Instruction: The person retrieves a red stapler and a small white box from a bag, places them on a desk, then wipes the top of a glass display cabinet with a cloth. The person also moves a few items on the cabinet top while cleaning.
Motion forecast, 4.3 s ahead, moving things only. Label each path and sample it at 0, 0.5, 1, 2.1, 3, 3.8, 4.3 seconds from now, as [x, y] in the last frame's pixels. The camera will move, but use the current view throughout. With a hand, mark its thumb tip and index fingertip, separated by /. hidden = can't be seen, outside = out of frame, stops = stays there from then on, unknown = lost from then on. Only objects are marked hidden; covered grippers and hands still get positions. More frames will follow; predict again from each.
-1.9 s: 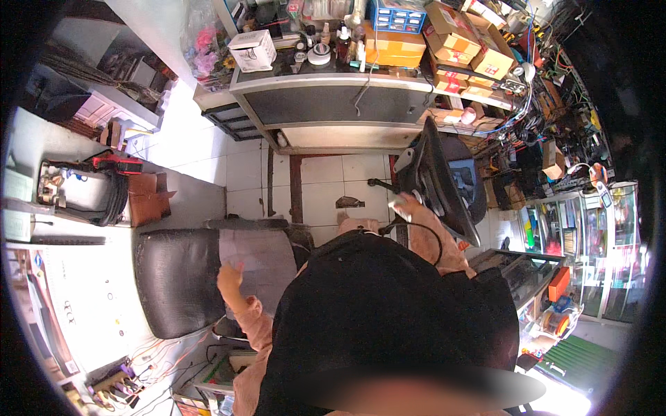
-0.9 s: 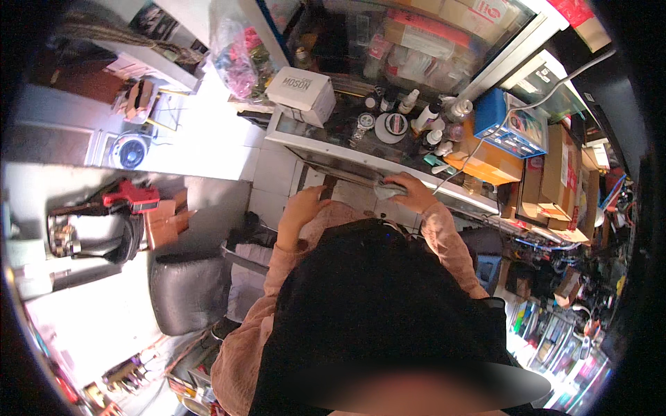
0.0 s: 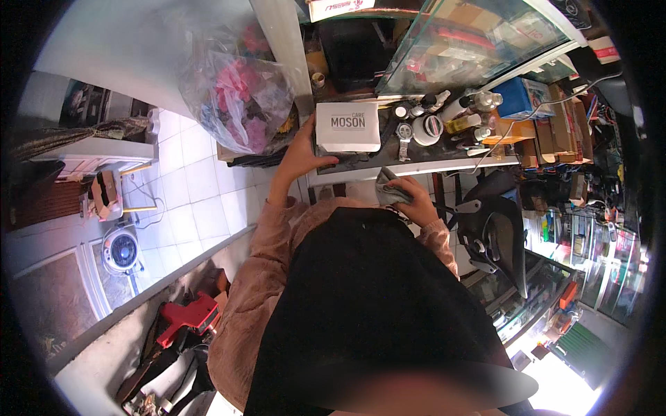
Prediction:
grey cleaning cloth: [390, 188] [404, 170] [475, 17] [489, 46] [521, 40] [456, 35] [399, 91]
small white Moson box: [348, 128] [327, 154] [321, 152] [330, 122] [346, 124] stops
left hand: [337, 161]/[316, 112] [314, 175]/[289, 141] [318, 179]/[292, 147] [331, 157]/[297, 128] [335, 130]/[325, 111] [317, 159]/[308, 144] [301, 164]/[290, 150]
right hand: [394, 205]/[389, 185] [414, 181]/[412, 154] [473, 33]/[474, 13] [480, 58]/[481, 44] [523, 58]/[526, 34] [453, 49]/[456, 28] [406, 96]/[394, 87]

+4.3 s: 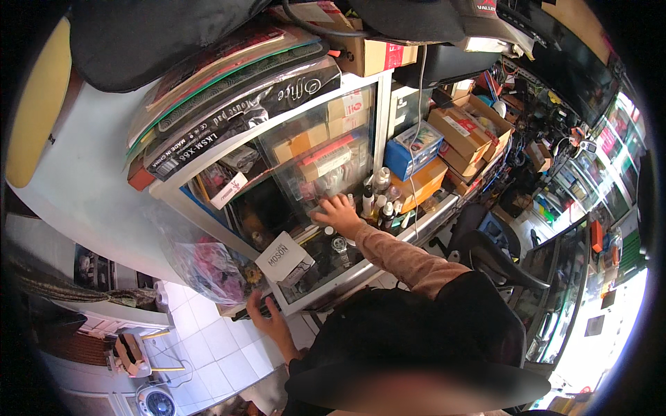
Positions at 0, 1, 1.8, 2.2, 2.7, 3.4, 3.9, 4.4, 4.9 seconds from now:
grey cleaning cloth: [319, 215] [153, 146] [256, 44] [221, 52] [137, 150] [136, 129] [228, 69] [151, 160] [263, 88]
stack of books and folders with red plaid cover: [224, 78] [224, 78] [224, 78] [224, 78] [160, 130] [169, 122] [154, 132] [154, 133] [164, 132]
left hand: [268, 299]/[257, 292] [261, 299]/[253, 291] [241, 308]/[234, 301] [231, 320]/[225, 312] [160, 268]/[143, 258] [176, 157]/[173, 133] [175, 154]/[173, 134] [177, 162]/[96, 137] [178, 167]/[112, 129]
right hand: [327, 216]/[313, 214] [186, 117]/[139, 125] [276, 43]/[269, 22] [235, 42]/[235, 32] [155, 155]/[140, 148] [153, 111]/[129, 108] [261, 60]/[216, 75] [185, 137]/[153, 143] [305, 103]/[262, 101]

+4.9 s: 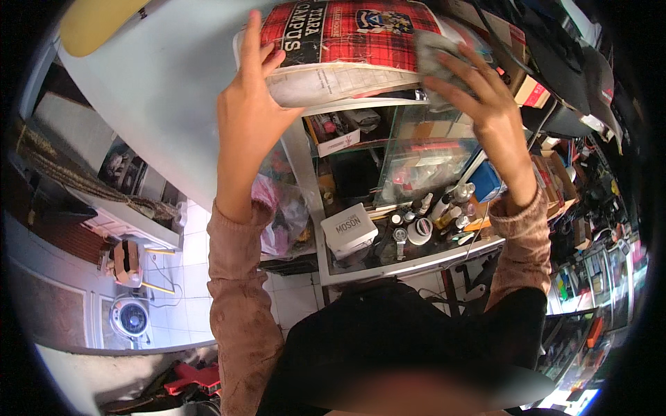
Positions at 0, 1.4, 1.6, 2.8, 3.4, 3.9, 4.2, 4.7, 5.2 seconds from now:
grey cleaning cloth: [441, 67] [281, 69] [354, 70] [258, 51] [456, 83] [453, 96] [292, 52] [258, 15] [269, 39]
stack of books and folders with red plaid cover: [349, 50] [348, 31] [343, 40] [378, 32] [360, 27] [348, 28] [370, 28] [348, 34] [353, 38]
left hand: [309, 95]/[260, 16] [252, 40]/[261, 43] [253, 36]/[260, 40] [252, 31]/[262, 31] [252, 21]/[254, 23] [259, 6]/[260, 28] [207, 14]/[251, 8] [244, 3]/outside [252, 58]/[278, 41]
right hand: [470, 101]/[437, 77] [326, 63]/[288, 74] [407, 81]/[367, 86] [275, 87]/[252, 82] [463, 120]/[442, 95] [481, 108]/[468, 72] [343, 66]/[261, 47] [365, 26]/[366, 17] [359, 31]/[360, 20]

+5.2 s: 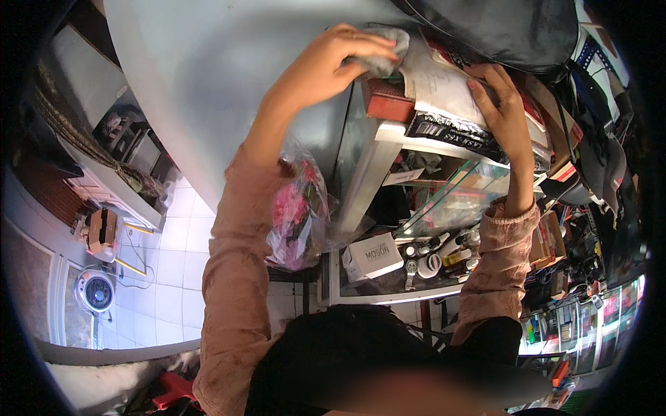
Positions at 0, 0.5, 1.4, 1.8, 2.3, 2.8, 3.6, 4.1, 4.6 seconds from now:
grey cleaning cloth: [383, 50] [365, 27] [401, 31] [403, 50] [391, 135] [360, 217] [390, 150] [381, 143] [294, 151]
stack of books and folders with red plaid cover: [458, 85] [451, 82] [455, 85] [454, 84] [453, 81] [466, 83] [484, 70] [486, 80] [467, 79]
black packaged mouse pad: [463, 135] [463, 135] [463, 135] [463, 135] [463, 135] [458, 119] [458, 82] [478, 95] [457, 94]
left hand: [354, 61]/[393, 57] [363, 16]/[366, 13] [390, 32]/[380, 36] [394, 70]/[399, 53] [373, 174]/[406, 146] [339, 204]/[361, 174] [428, 96]/[434, 75] [413, 93]/[417, 73] [313, 82]/[343, 61]
right hand: [470, 84]/[469, 72] [469, 83]/[470, 73] [462, 81]/[465, 72] [460, 82]/[463, 72] [449, 75]/[454, 59] [483, 122]/[489, 78] [484, 96]/[462, 84] [538, 121]/[528, 92] [518, 142]/[530, 105]

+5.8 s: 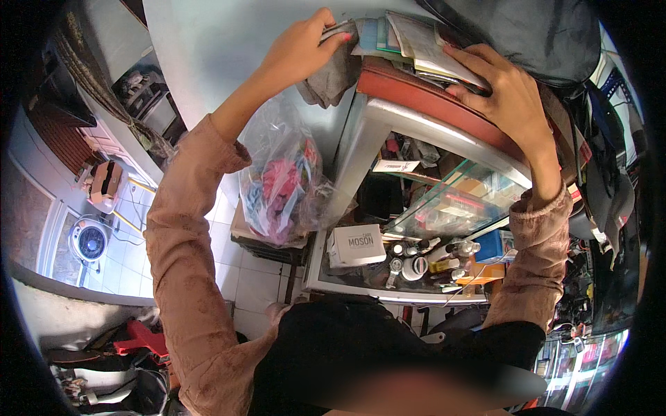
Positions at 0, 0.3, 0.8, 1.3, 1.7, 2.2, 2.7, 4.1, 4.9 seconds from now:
grey cleaning cloth: [331, 71] [331, 61] [322, 73] [367, 55] [339, 54] [344, 43] [367, 75] [341, 25] [358, 83]
stack of books and folders with red plaid cover: [432, 52] [434, 47] [446, 56] [457, 62] [468, 37] [476, 52] [474, 55] [447, 62] [447, 66]
black packaged mouse pad: hidden hidden [434, 80] [434, 79] [449, 41] [461, 52] [459, 54] hidden hidden
left hand: [347, 36]/[328, 28] [348, 40]/[327, 23] [359, 67]/[356, 40] [360, 61]/[361, 46] [374, 18]/[369, 4] [364, 18]/[359, 3] [350, 106]/[366, 87] outside [353, 70]/[363, 59]
right hand: [462, 86]/[449, 47] [456, 75]/[451, 46] [460, 100]/[454, 53] [478, 100]/[455, 49] [492, 74]/[480, 31] [492, 66]/[482, 24] [491, 67]/[482, 24] [478, 101]/[472, 67] [466, 109]/[470, 64]

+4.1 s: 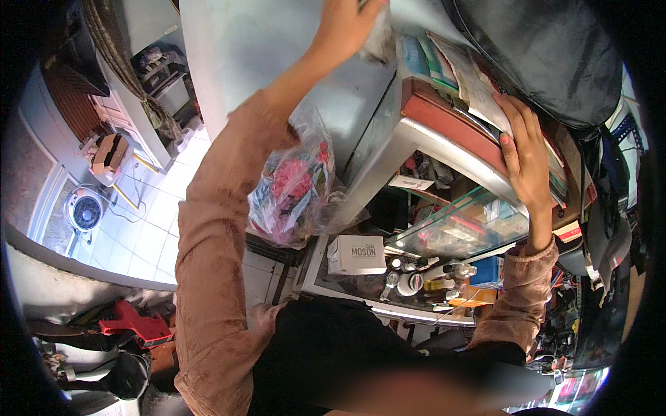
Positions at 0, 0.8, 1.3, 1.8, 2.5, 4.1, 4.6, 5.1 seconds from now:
grey cleaning cloth: [379, 35] [390, 97] [346, 123] [325, 106] [344, 89] [355, 67] [369, 46] [384, 65]
stack of books and folders with red plaid cover: [479, 92] [479, 96] [480, 95] [474, 101] [476, 116] [505, 133] stops
white sheets of paper: hidden hidden hidden hidden [415, 60] [428, 72] [513, 100] [591, 148]
left hand: [377, 2]/[366, 1] [387, 83]/[398, 74] [331, 87]/[343, 81] [311, 78]/[322, 76] [331, 65]/[343, 63] [358, 45]/[359, 32] [375, 25]/[372, 11] [393, 44]/[392, 25]
right hand: [501, 133]/[500, 99] [489, 139]/[498, 96] [483, 110]/[496, 74] [424, 71]/[423, 55] [427, 64]/[434, 59] [425, 58]/[424, 49] unknown

